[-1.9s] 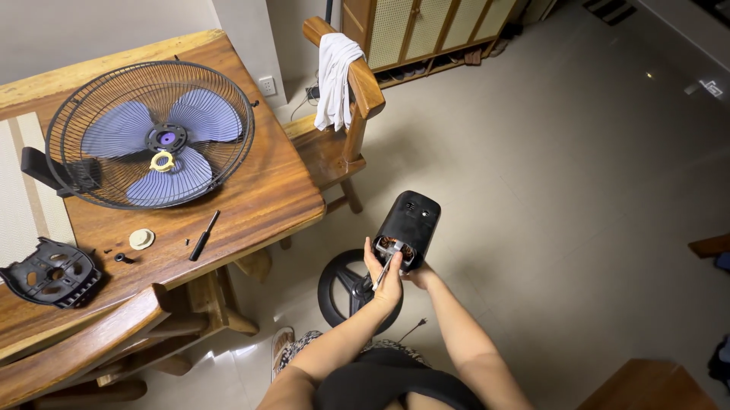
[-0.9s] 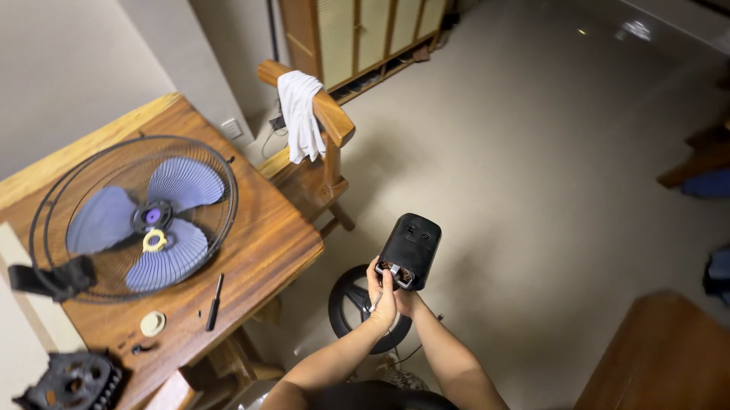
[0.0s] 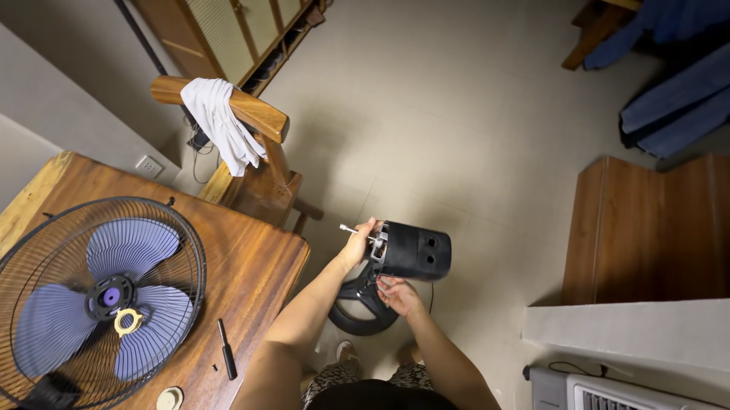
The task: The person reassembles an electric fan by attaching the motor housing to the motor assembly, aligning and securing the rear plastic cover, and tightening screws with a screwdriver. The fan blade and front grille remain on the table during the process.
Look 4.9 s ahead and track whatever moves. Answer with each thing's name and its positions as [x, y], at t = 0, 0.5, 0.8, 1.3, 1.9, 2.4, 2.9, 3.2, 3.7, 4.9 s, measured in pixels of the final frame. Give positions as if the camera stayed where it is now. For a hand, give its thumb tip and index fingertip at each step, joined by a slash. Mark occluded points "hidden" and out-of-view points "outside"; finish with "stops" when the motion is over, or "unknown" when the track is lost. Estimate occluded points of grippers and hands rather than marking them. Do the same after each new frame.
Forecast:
black plastic motor cover: [416, 252] [399, 260] [395, 260] [401, 266] [404, 269] [416, 273] [415, 286] [408, 284] [408, 285] [420, 288]
fan motor assembly on stand: [379, 243] [379, 227] [386, 223] [394, 231] [399, 235] [403, 239] [405, 251] [404, 250] [419, 286] [419, 286]
left hand: [373, 218]/[389, 225] [390, 209]/[398, 224] [400, 214]/[398, 222] [409, 221]/[408, 225] [412, 225]/[419, 235] [415, 226]/[422, 234] [411, 227]/[415, 235] [397, 222]/[401, 226] [400, 296]/[382, 258] [416, 302]/[379, 275]
right hand: [384, 289]/[383, 273] [372, 294]/[373, 271] [378, 282]/[367, 274] [371, 289]/[369, 273] [399, 276]/[380, 274] [389, 283]/[380, 282] [417, 312]/[452, 274] [403, 320]/[428, 278] [413, 332]/[434, 275] [433, 335]/[437, 275]

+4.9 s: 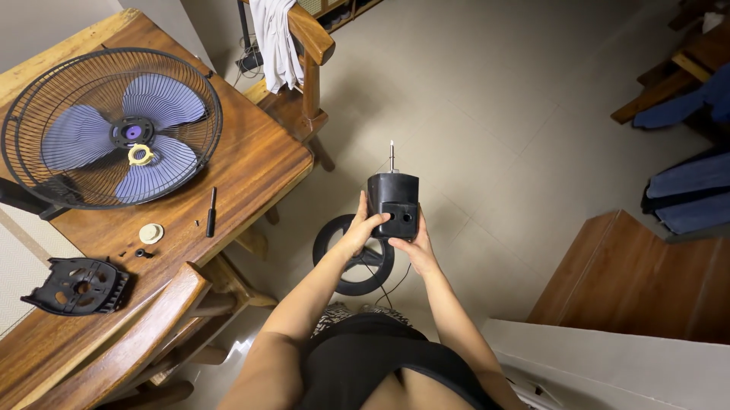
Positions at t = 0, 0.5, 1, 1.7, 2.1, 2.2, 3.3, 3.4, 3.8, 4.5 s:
black plastic motor cover: [394, 206] [393, 207] [392, 204] [388, 245] [387, 263] [388, 263] [394, 263] [394, 263] [395, 266] [391, 272]
fan motor assembly on stand: [392, 172] [392, 172] [392, 172] [392, 172] [392, 172] [392, 172] [392, 198] [391, 200] [392, 198] [392, 193]
left hand: [386, 214]/[364, 192] [385, 212]/[359, 195] [385, 212]/[365, 191] [374, 269]/[367, 221] [374, 289]/[363, 238] [375, 289]/[363, 239] [394, 238]/[367, 224] [395, 238]/[368, 224] stops
right hand: [391, 241]/[412, 200] [390, 242]/[413, 201] [405, 214]/[399, 205] [394, 267]/[395, 239] [392, 288]/[394, 252] [393, 287]/[395, 253] [400, 282]/[403, 249] [401, 283]/[403, 249] [404, 284]/[405, 249] [400, 288]/[402, 257]

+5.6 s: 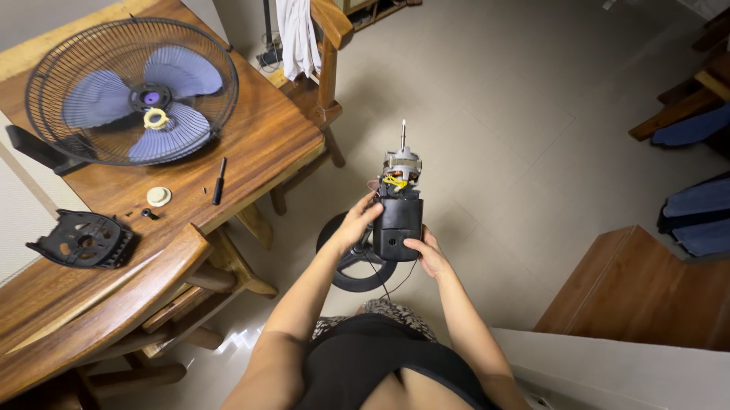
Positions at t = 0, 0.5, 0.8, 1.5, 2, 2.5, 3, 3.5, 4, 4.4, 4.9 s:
black plastic motor cover: [399, 228] [397, 214] [397, 199] [392, 200] [395, 190] [394, 187] [397, 187] [397, 185] [393, 189] [393, 184] [384, 175]
left hand: [380, 208]/[373, 191] [384, 200]/[370, 177] [388, 182]/[370, 167] [370, 165]/[380, 176] [382, 157]/[386, 162] [374, 158]/[378, 168] [390, 166]/[374, 164] [386, 164]/[384, 159] [380, 169]/[368, 168] [353, 178]/[342, 177] [274, 184]/[268, 178]
right hand: [406, 241]/[407, 220] [404, 225]/[405, 208] [406, 208]/[403, 201] [402, 207]/[400, 201] [406, 196]/[399, 194] [406, 193]/[399, 191] [413, 190]/[404, 191] [410, 190]/[404, 188] [411, 194]/[407, 190] [404, 184]/[434, 159] [261, 176]/[263, 157]

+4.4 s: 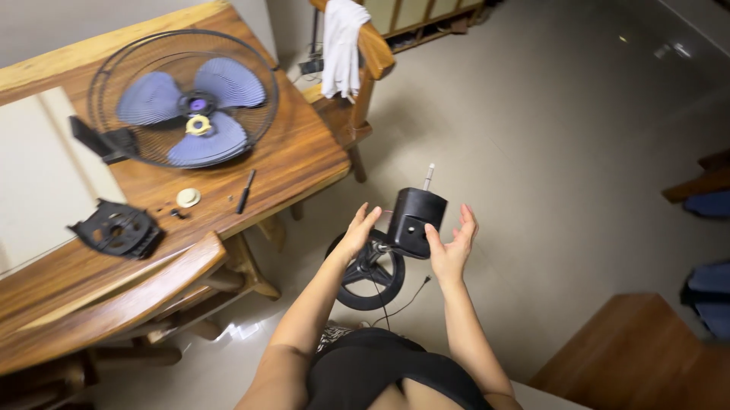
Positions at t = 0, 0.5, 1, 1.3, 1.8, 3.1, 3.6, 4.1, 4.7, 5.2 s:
black-handled screwdriver: [245, 192] [245, 192] [245, 192] [249, 179] [252, 179] [364, 257] [394, 273] [404, 279] [403, 281] [402, 274]
left hand: [377, 210]/[366, 203] [299, 204]/[294, 195] [231, 191]/[228, 191] [227, 183]/[217, 186] [225, 179]/[218, 179] [356, 245]/[359, 248] [391, 247]/[394, 251] [402, 251]/[405, 254] [402, 254]/[405, 259] [406, 251]/[410, 254]
right hand: [428, 228]/[464, 207] [289, 200]/[294, 181] [243, 190]/[238, 175] [236, 184]/[249, 173] [238, 182]/[250, 179] [352, 250]/[359, 250] [390, 282]/[393, 277] [402, 292]/[406, 284] [405, 291]/[400, 285] [398, 282]/[400, 282]

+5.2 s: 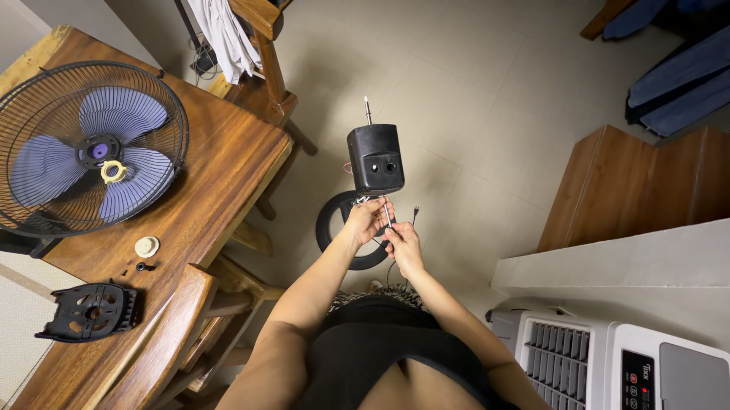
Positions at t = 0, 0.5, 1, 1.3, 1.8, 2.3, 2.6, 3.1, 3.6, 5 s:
left hand: [381, 200]/[387, 200] [379, 199]/[386, 200] [371, 197]/[376, 195] [364, 176]/[357, 175] [375, 176]/[371, 175] [381, 182]/[371, 173] [378, 179]/[373, 174] stops
right hand: [388, 230]/[390, 229] [386, 227]/[387, 226] [387, 227]/[388, 226] [386, 227]/[387, 226] [387, 222]/[389, 220] [386, 221]/[388, 221] [389, 219]/[389, 218] [390, 218]/[390, 217] [392, 220]/[390, 221] [394, 214]/[390, 216]

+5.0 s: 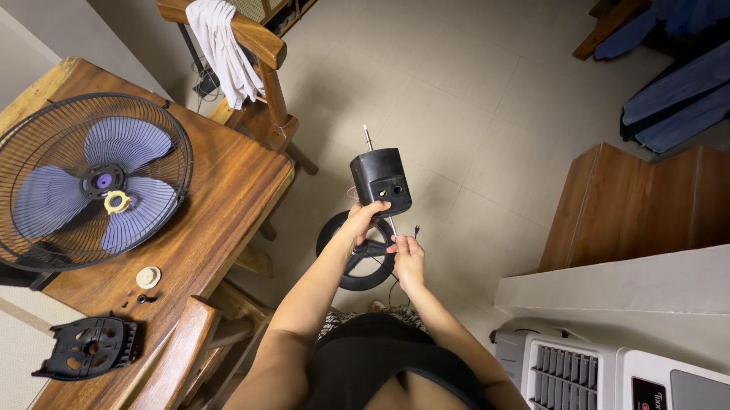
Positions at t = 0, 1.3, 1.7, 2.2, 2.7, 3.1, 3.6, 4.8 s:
left hand: [385, 204]/[380, 198] [382, 201]/[380, 199] [382, 201]/[381, 198] [382, 200]/[381, 199] [382, 200]/[380, 197] [379, 198]/[369, 186] [381, 198]/[372, 189] [379, 197]/[375, 192]

